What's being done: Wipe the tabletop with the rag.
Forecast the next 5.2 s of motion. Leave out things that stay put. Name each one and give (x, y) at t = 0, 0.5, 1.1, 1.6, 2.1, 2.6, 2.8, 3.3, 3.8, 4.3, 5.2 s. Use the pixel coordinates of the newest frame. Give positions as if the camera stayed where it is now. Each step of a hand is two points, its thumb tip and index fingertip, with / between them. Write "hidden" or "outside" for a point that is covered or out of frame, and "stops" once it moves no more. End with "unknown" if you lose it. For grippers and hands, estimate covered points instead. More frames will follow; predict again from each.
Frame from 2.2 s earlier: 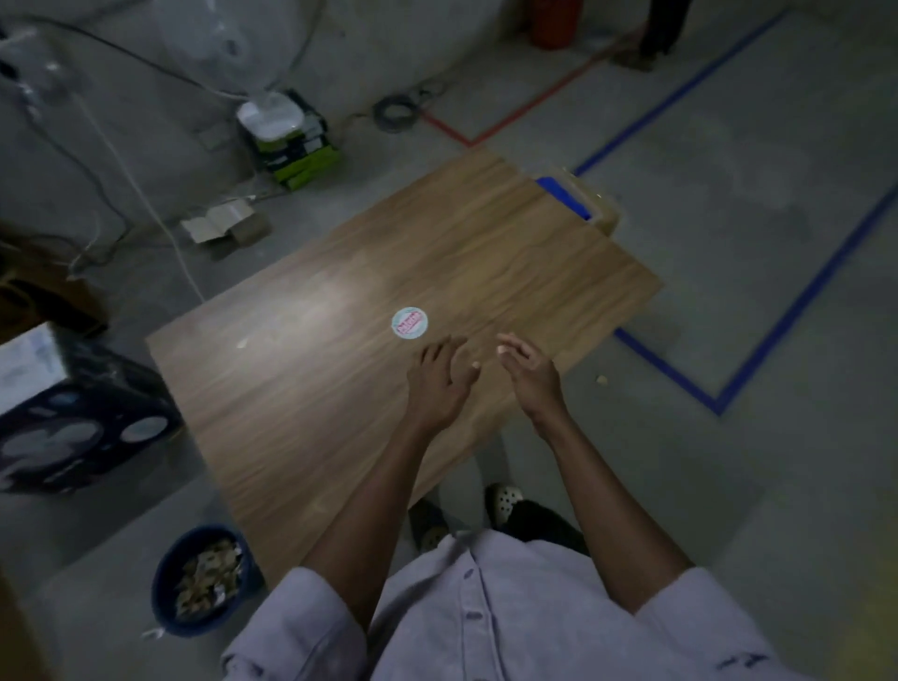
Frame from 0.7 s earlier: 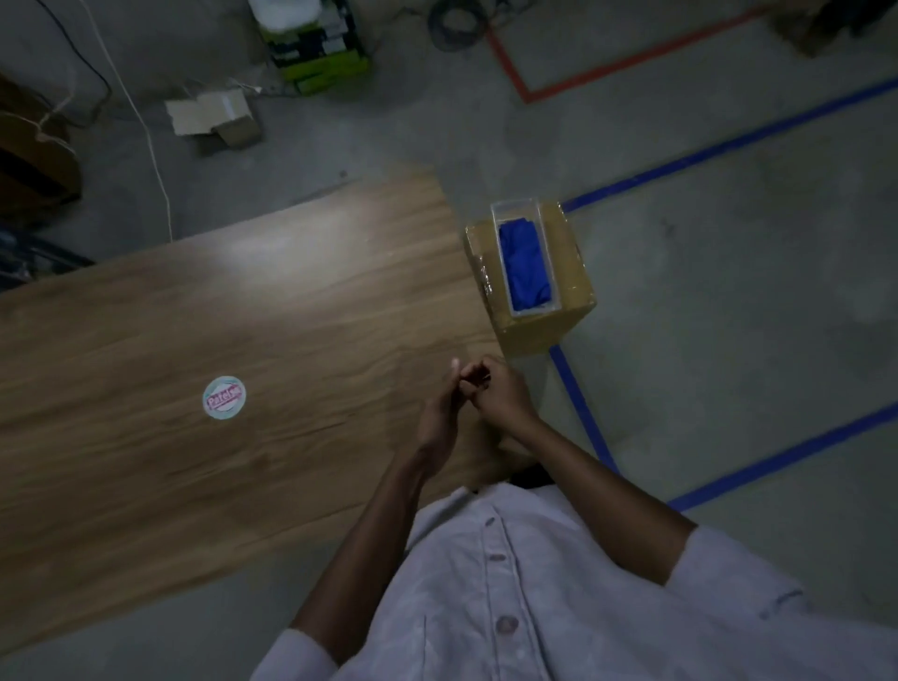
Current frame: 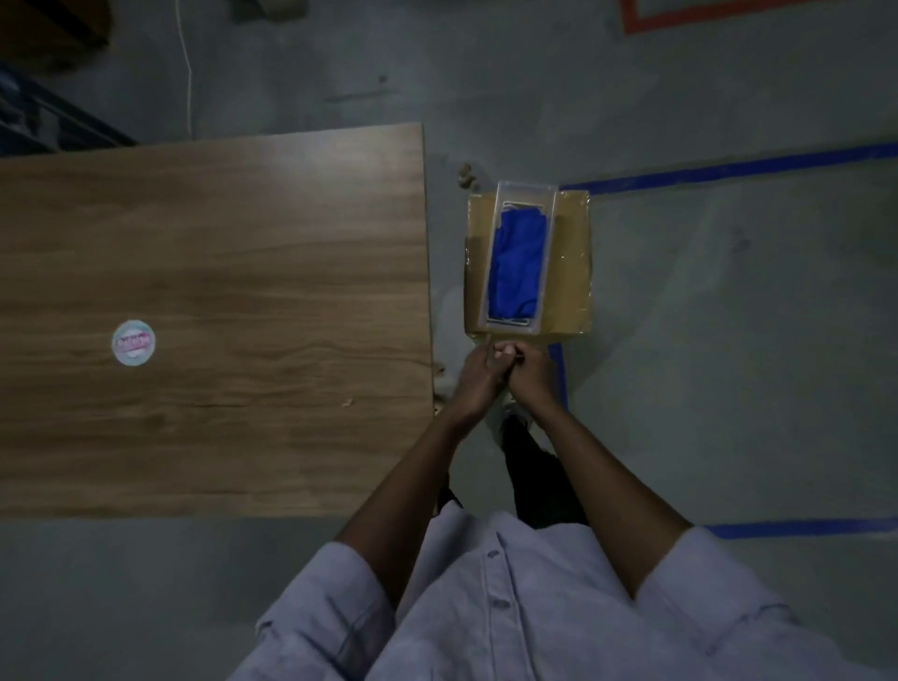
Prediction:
blue rag: (516, 263) (516, 256) (517, 265) (428, 364) (352, 470) (375, 450) (400, 392) (360, 310) (384, 293) (345, 232) (311, 227)
left hand: (516, 347)/(514, 350) (505, 310)/(495, 308) (480, 278)/(501, 291) (434, 381)/(439, 354) (345, 529)/(345, 440) (370, 464)/(367, 411) (342, 422)/(360, 394) (310, 353)/(315, 334) (303, 256)/(293, 221) (288, 250)/(275, 212) (284, 249)/(265, 212)
right hand: (504, 346)/(493, 346) (506, 306)/(505, 277) (520, 290)/(526, 269) (448, 379)/(448, 362) (361, 469)/(340, 444) (374, 421)/(354, 408) (388, 369)/(388, 359) (331, 316)/(354, 275) (358, 286)/(376, 244) (299, 229)/(326, 182) (279, 224)/(287, 181)

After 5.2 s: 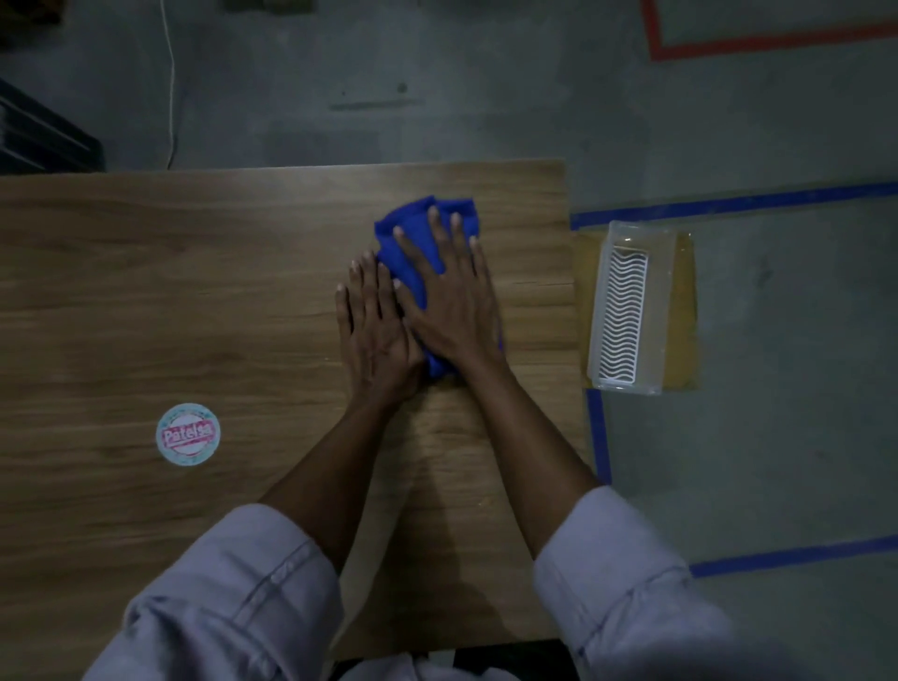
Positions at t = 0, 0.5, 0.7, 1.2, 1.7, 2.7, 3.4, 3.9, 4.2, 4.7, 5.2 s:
blue rag: (436, 284) (523, 254) (460, 232) (517, 222) (527, 274) (465, 355) (487, 262) (534, 233) (485, 323) (503, 389) (515, 430)
left hand: (401, 311)/(378, 265) (406, 310)/(380, 259) (408, 312)/(381, 258) (405, 311)/(381, 259) (408, 311)/(385, 260) (407, 315)/(387, 265) (422, 309)/(394, 264) (414, 308)/(386, 267) (413, 306)/(386, 267) (439, 334)/(414, 284) (433, 341)/(415, 292)
right hand: (400, 281)/(410, 227) (482, 240)/(516, 193) (412, 222)/(439, 170) (468, 209)/(500, 161) (496, 262)/(513, 213) (433, 350)/(439, 297) (455, 267)/(455, 212) (508, 221)/(527, 174) (459, 326)/(459, 271) (470, 381)/(489, 325) (479, 414)/(504, 361)

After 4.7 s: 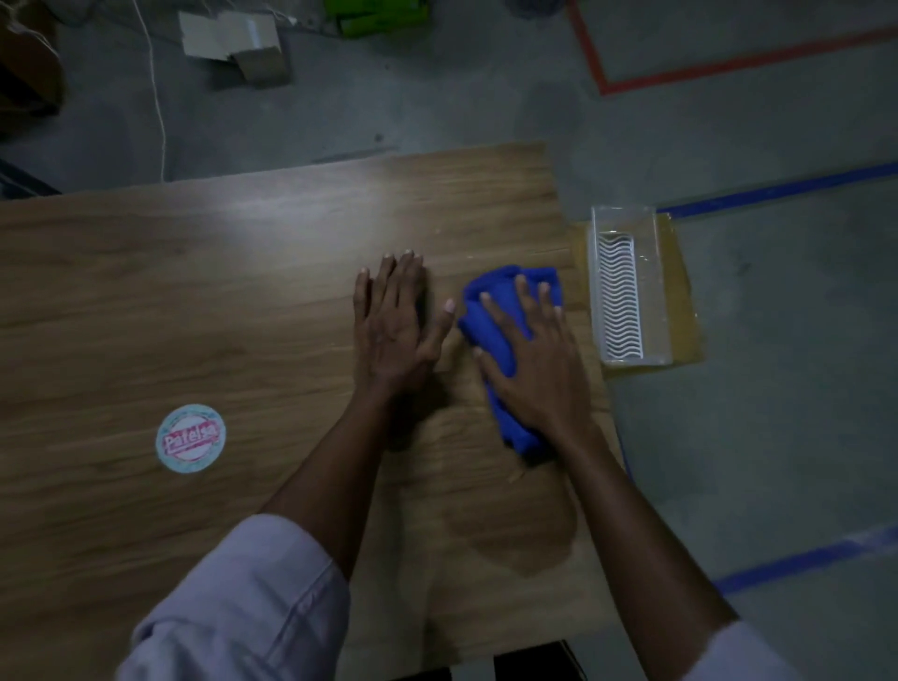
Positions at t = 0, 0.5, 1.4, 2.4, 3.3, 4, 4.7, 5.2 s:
blue rag: (516, 354) (535, 392) (531, 352) (552, 479) (507, 495) (585, 547) (516, 551) (512, 458)
left hand: (445, 300)/(414, 258) (440, 306)/(416, 267) (444, 329)/(413, 281) (446, 444)/(416, 392) (468, 492)/(428, 440) (472, 540)/(439, 485) (470, 549)/(440, 493) (458, 501)/(433, 449)
right hand: (481, 350)/(493, 291) (495, 380)/(513, 323) (491, 356)/(501, 298) (511, 471)/(528, 411) (479, 500)/(474, 436) (546, 548)/(546, 485) (476, 538)/(506, 486) (482, 449)/(508, 398)

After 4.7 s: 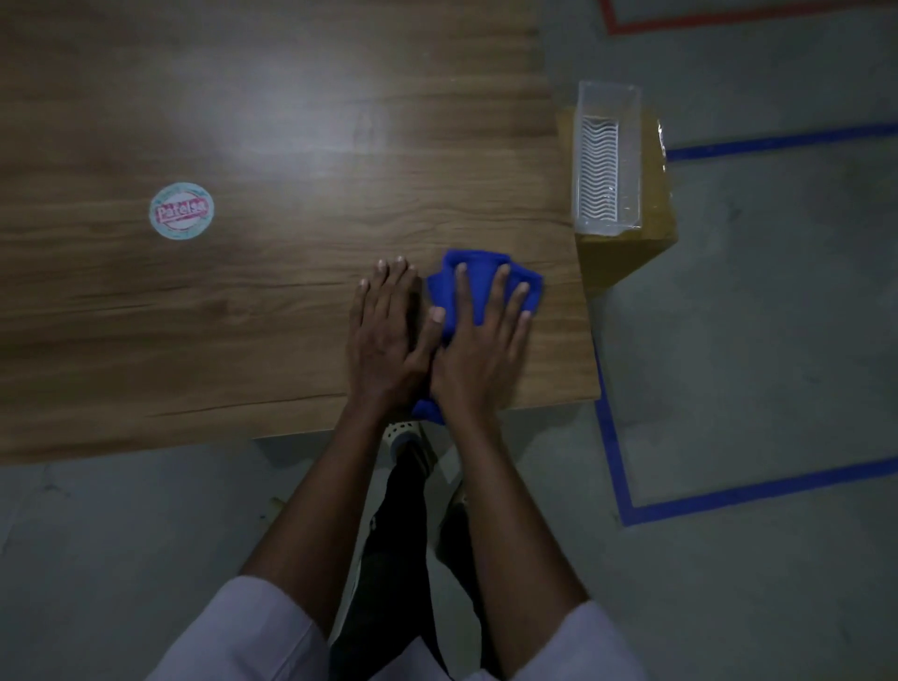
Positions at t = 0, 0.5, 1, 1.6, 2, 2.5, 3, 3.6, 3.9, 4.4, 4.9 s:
blue rag: (474, 329) (478, 257) (499, 263) (464, 191) (509, 218) (503, 153) (492, 39) (480, 78) (422, 66) (440, 78) (419, 86)
left hand: (431, 309)/(408, 268) (422, 263)/(405, 231) (426, 242)/(416, 218) (408, 176)/(402, 155) (396, 157)/(395, 136) (356, 85)/(354, 60) (353, 88)/(350, 60) (352, 89)/(330, 43) (348, 90)/(334, 48) (358, 90)/(345, 46) (349, 85)/(333, 46)
right hand: (438, 314)/(469, 268) (450, 242)/(478, 201) (472, 232)/(510, 206) (431, 170)/(449, 133) (492, 179)/(527, 157) (484, 117)/(517, 96) (476, 8)/outside (456, 85)/(436, 37) (379, 61)/(374, 17) (387, 43)/(409, 12) (374, 57)/(388, 19)

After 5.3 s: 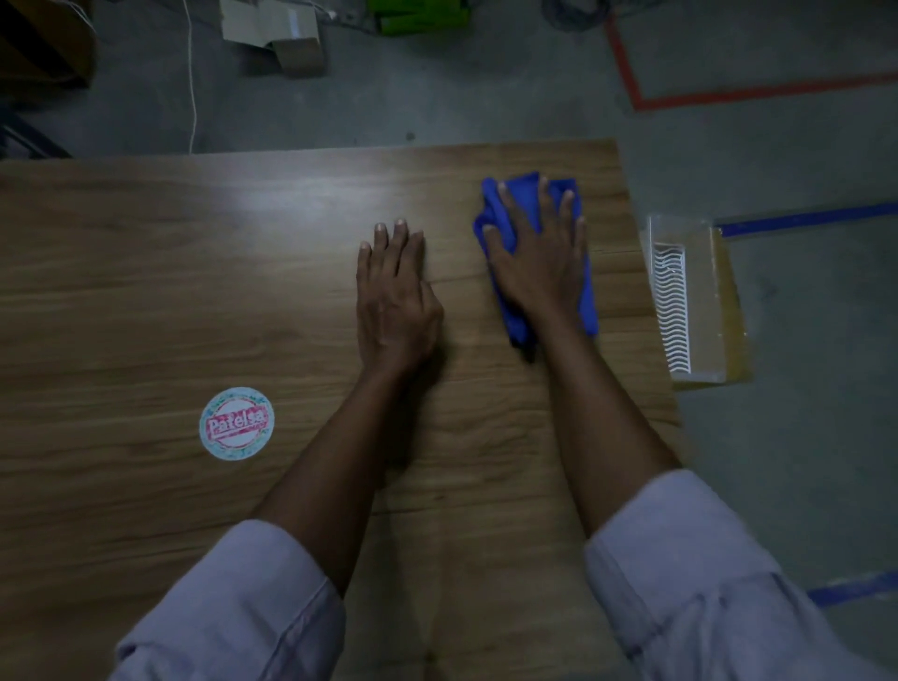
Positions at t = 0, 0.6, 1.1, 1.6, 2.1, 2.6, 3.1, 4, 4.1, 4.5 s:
blue rag: (537, 257) (516, 200) (516, 229) (527, 324) (532, 394) (539, 456) (545, 528) (597, 647) (572, 672) (593, 594)
left hand: (417, 283)/(411, 233) (415, 285)/(415, 241) (409, 281)/(400, 234) (420, 304)/(414, 267) (423, 396)/(413, 350) (427, 438)/(416, 391) (434, 479)/(419, 431) (453, 569)/(431, 519) (453, 574)/(430, 523) (454, 553)/(436, 503)
right hand: (488, 231)/(505, 187) (465, 187)/(466, 146) (466, 211)/(480, 162) (476, 302)/(492, 251) (480, 379)/(493, 320) (484, 454)/(487, 390) (487, 535)/(482, 470) (545, 624)/(558, 557) (528, 656)/(534, 586) (556, 537)/(610, 519)

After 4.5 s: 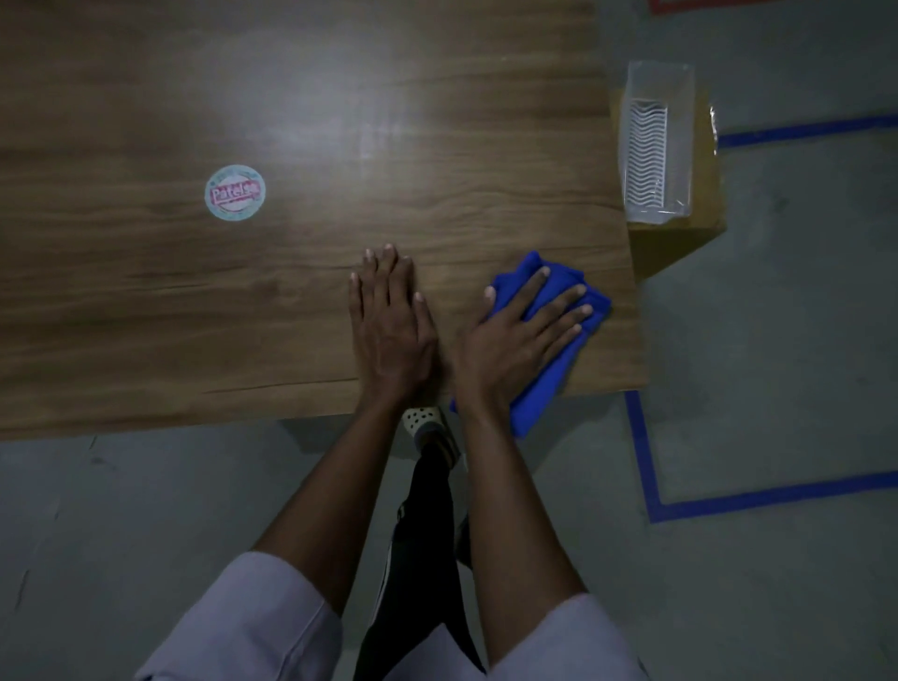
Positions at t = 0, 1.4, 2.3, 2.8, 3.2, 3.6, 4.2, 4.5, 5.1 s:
blue rag: (533, 341) (486, 138) (430, 45) (431, 22) (481, 29) (470, 49) (468, 41) (426, 76) (433, 67)
left hand: (413, 297)/(400, 262) (390, 59)/(374, 26) (374, 60)/(347, 32) (378, 71)/(346, 15) (384, 73)/(364, 30) (383, 71)/(347, 25) (373, 70)/(340, 5) (366, 51)/(332, 10) (371, 43)/(339, 18)
right hand: (502, 289)/(552, 280) (444, 94)/(472, 61) (388, 59)/(367, 17) (384, 36)/(369, 0) (422, 7)/outside (417, 32)/outside (413, 35)/outside (374, 81)/(358, 46) (387, 87)/(367, 44)

